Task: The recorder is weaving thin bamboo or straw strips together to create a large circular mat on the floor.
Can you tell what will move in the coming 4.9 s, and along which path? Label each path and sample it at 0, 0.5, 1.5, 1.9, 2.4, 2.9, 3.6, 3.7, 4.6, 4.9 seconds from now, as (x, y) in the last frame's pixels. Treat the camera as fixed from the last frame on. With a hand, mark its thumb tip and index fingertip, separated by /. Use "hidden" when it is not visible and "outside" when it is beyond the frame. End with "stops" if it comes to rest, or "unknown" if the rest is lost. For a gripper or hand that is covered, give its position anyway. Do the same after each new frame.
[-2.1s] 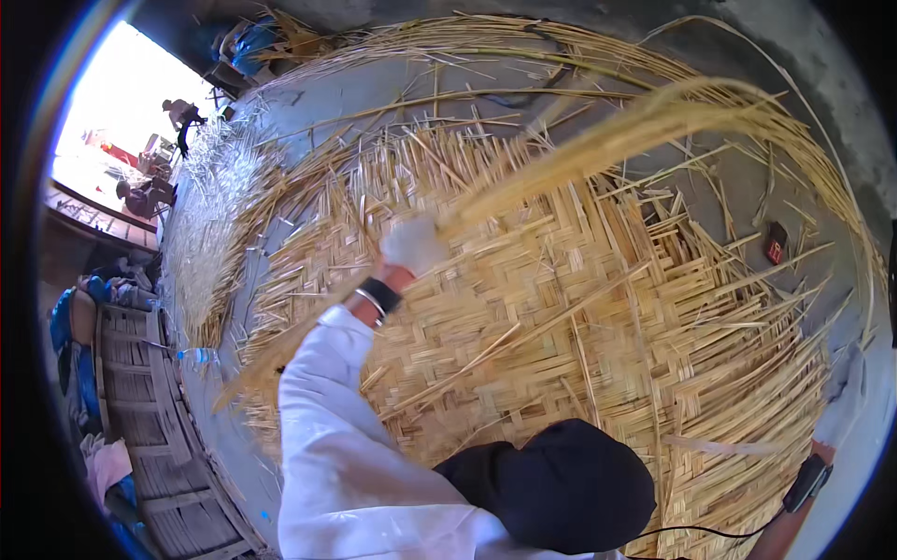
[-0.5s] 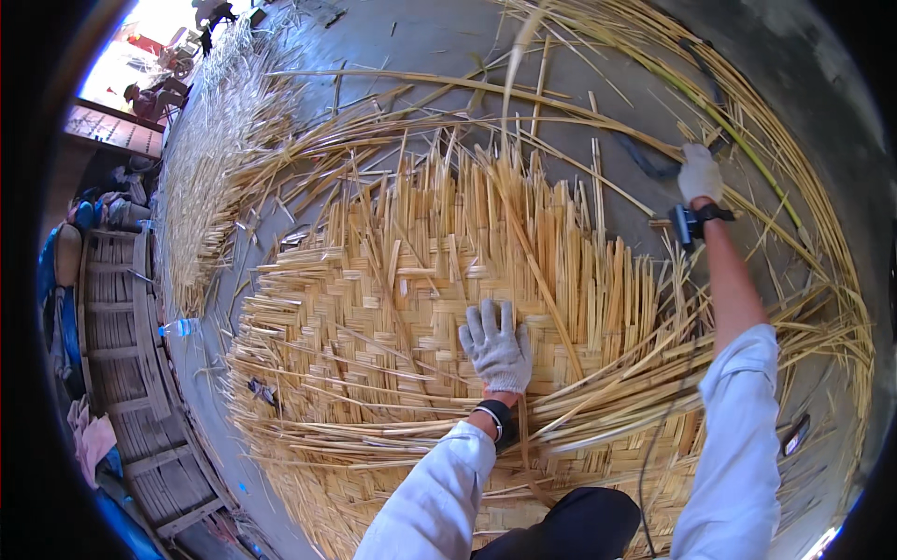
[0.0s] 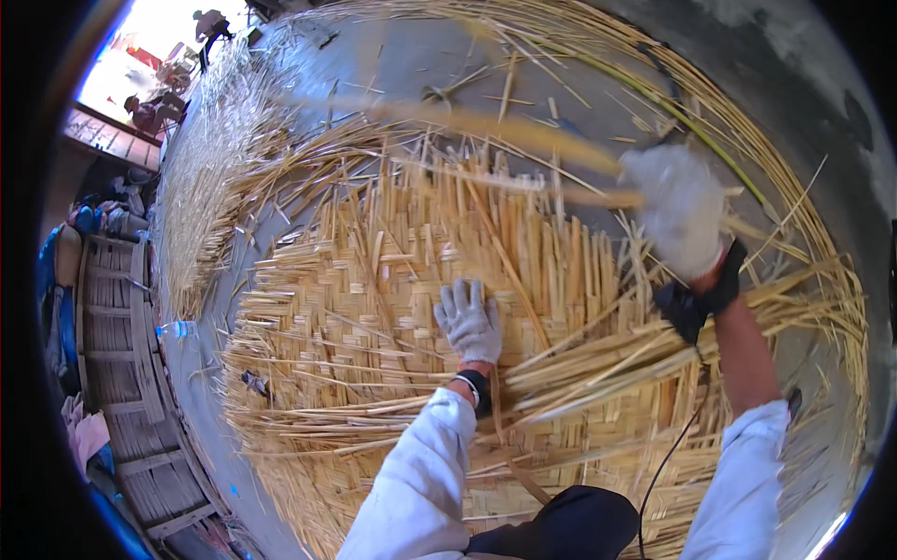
long flat bamboo strip: (547, 140) outside outside hidden outside outside outside outside outside outside
left hand: (493, 302)/(477, 281) (422, 332)/(429, 297) (620, 541)/(622, 525) outside unknown
right hand: (642, 194)/(634, 174) (644, 483)/(649, 471) outside outside outside outside outside outside outside outside

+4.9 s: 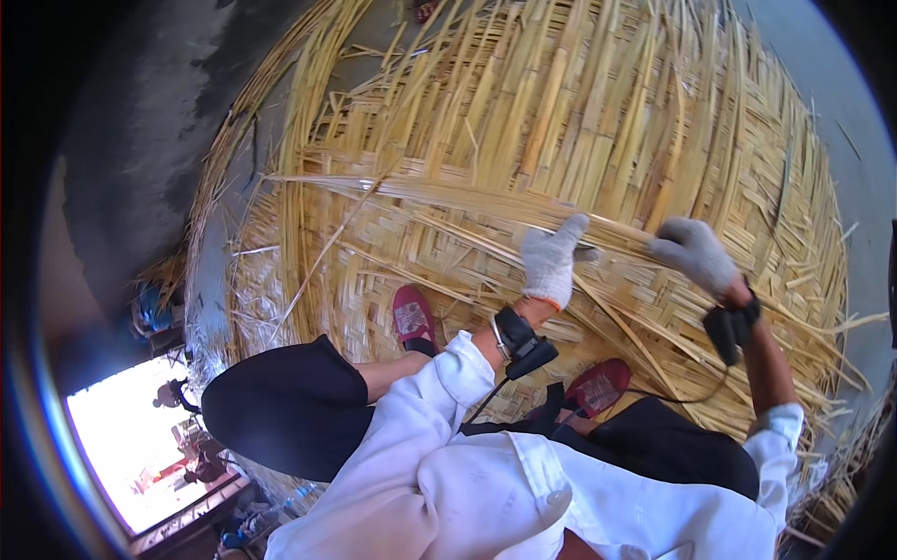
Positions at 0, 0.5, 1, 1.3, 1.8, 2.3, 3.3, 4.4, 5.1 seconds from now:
long flat bamboo strip: (589, 224) (580, 215) (557, 198) (563, 202) (530, 177) (545, 207) (563, 280) (586, 158) (595, 143)
left hand: (582, 221)/(575, 213) (548, 203)/(546, 194) (494, 179)/(491, 170) (564, 200)/(558, 188) (508, 176)/(499, 156) (546, 198)/(551, 188) (569, 241)/(561, 276) (380, 87)/(404, 91) (523, 109)/(532, 98)
right hand: (653, 246)/(662, 245) (691, 249)/(698, 259) (733, 255)/(734, 259) (637, 242)/(634, 218) (609, 210)/(627, 209) (598, 177)/(608, 180) (814, 74)/(817, 74) (708, 249)/(713, 228) unknown

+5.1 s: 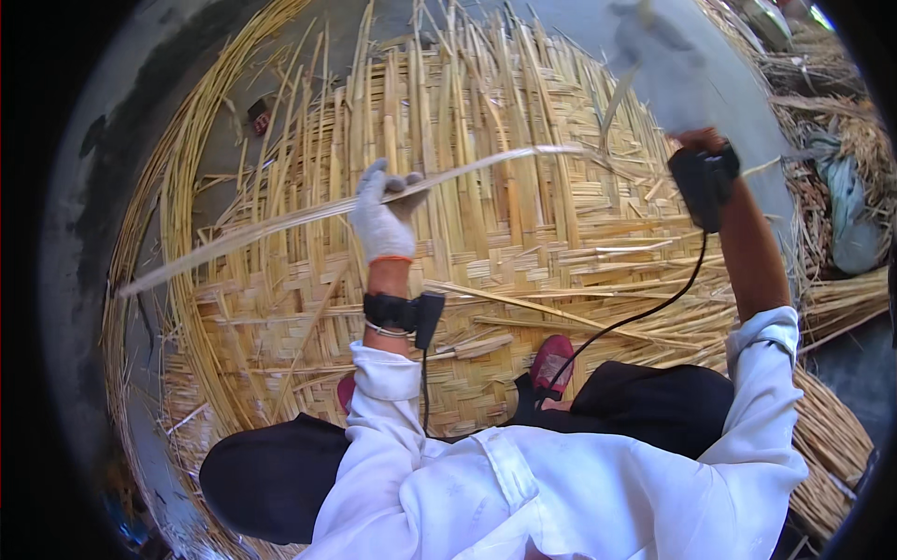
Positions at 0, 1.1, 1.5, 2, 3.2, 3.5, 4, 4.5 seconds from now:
long flat bamboo strip: (442, 178) (511, 168) (485, 161) (502, 159) (507, 215) (468, 230) (530, 221) (570, 210)
left hand: (378, 176)/(381, 165) (365, 202)/(366, 194) (359, 200)/(362, 194) (314, 200)/(324, 196) (415, 222)/(417, 225) (415, 229)/(411, 240) (412, 242)/(417, 244) (379, 224)/(381, 229)

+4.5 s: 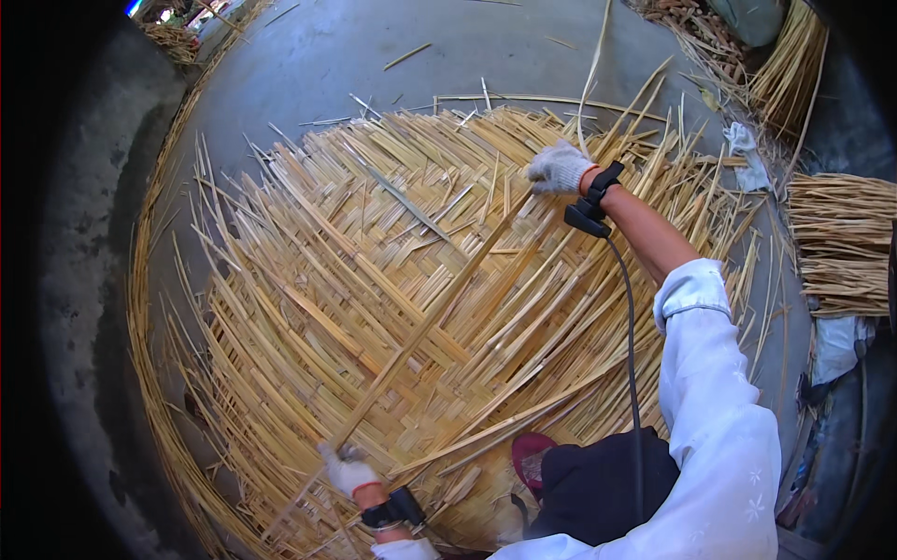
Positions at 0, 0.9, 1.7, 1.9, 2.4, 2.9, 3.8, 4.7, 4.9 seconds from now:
long flat bamboo strip: (442, 305) (441, 314) (425, 311) (393, 328) (404, 354) (241, 385) (299, 392) (285, 291) (294, 297)
left hand: (320, 446)/(327, 441) (286, 469)/(293, 462) (276, 470)/(286, 462) (268, 477)/(277, 470) (256, 498)/(261, 489) (183, 518)/(175, 500) (302, 384)/(299, 379) (349, 403)/(345, 397) (345, 410)/(344, 403)
right hand: (537, 186)/(538, 178) (629, 140)/(631, 135) (630, 146)/(629, 142) (616, 148)/(611, 143) (623, 143)/(624, 140) (329, 381)/(297, 379) (454, 68)/(456, 58) (359, 323)/(363, 333) (361, 317)/(366, 322)

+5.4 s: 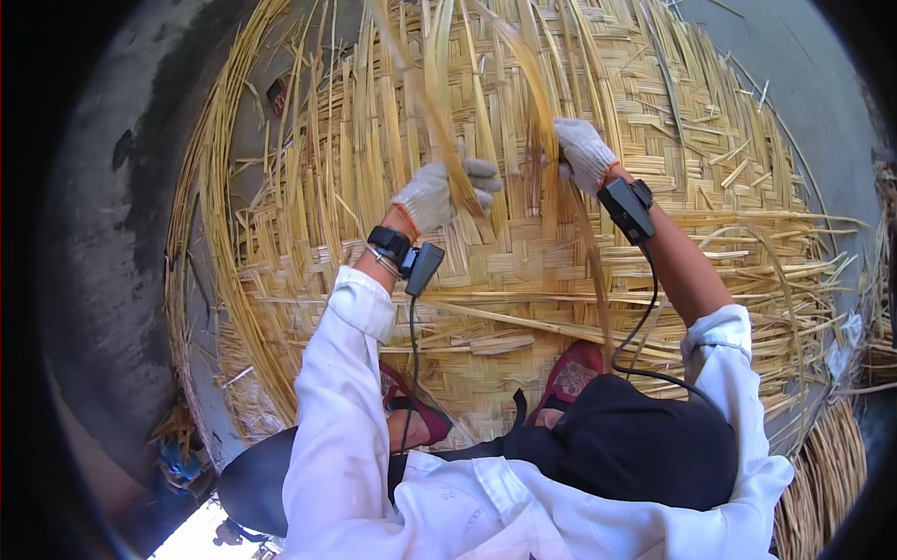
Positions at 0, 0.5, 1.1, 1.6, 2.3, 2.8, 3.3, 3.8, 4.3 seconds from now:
long flat bamboo strip: (540, 112) (488, 154) (491, 193) (523, 206) (510, 212) (488, 205) (508, 203) (520, 213) (588, 208)
left hand: (453, 142)/(478, 163) (376, 145)/(397, 137) (345, 189)/(355, 186) (425, 218)/(419, 215) (423, 229)/(420, 225) (458, 206)/(444, 212) (470, 204)/(458, 206) (484, 230)/(477, 207) (577, 218)/(575, 196)
right hand: (540, 136)/(535, 141) (562, 183)/(565, 193) (586, 197)/(595, 198) (559, 187)/(570, 191) (574, 186)/(589, 190) (631, 185)/(648, 186) (615, 189)/(631, 188) (567, 208)/(585, 203) (624, 210)/(638, 209)

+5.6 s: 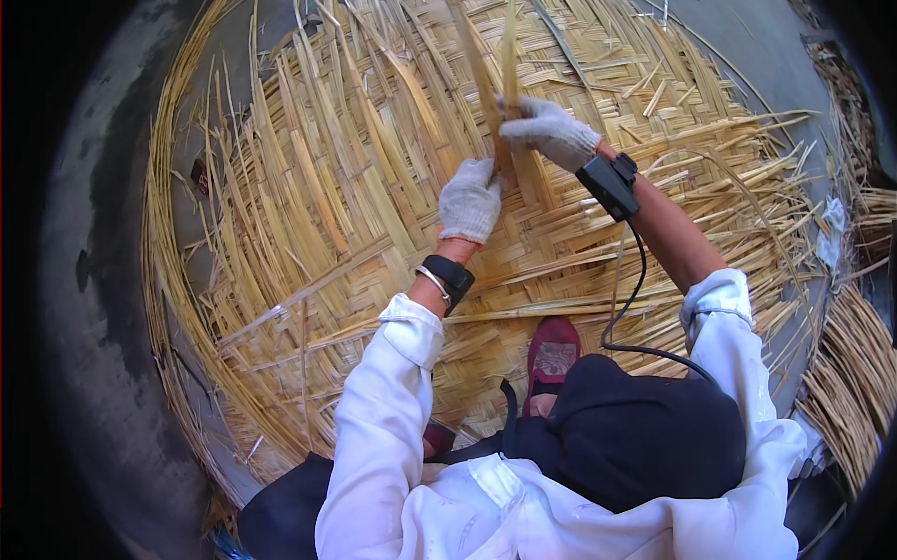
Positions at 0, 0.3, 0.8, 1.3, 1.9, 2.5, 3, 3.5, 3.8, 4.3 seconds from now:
long flat bamboo strip: (502, 171) (515, 174) (521, 177) (516, 178) (506, 185) (501, 175) (531, 167) (512, 173) stops
left hand: (499, 174)/(490, 169) (504, 177)/(501, 169) (488, 204)/(485, 184) (496, 222)/(493, 189) (477, 245)/(456, 208) (471, 203)/(458, 178) (508, 129)/(504, 130) (511, 161)/(506, 145) stops
right hand: (503, 131)/(492, 111) (561, 77)/(560, 64) (561, 180)/(565, 187) (518, 139)/(519, 128) (541, 164)/(548, 156) (545, 163)/(546, 156) (573, 163)/(574, 159) (559, 127)/(566, 128) (512, 124)/(519, 122) (524, 139)/(520, 127)

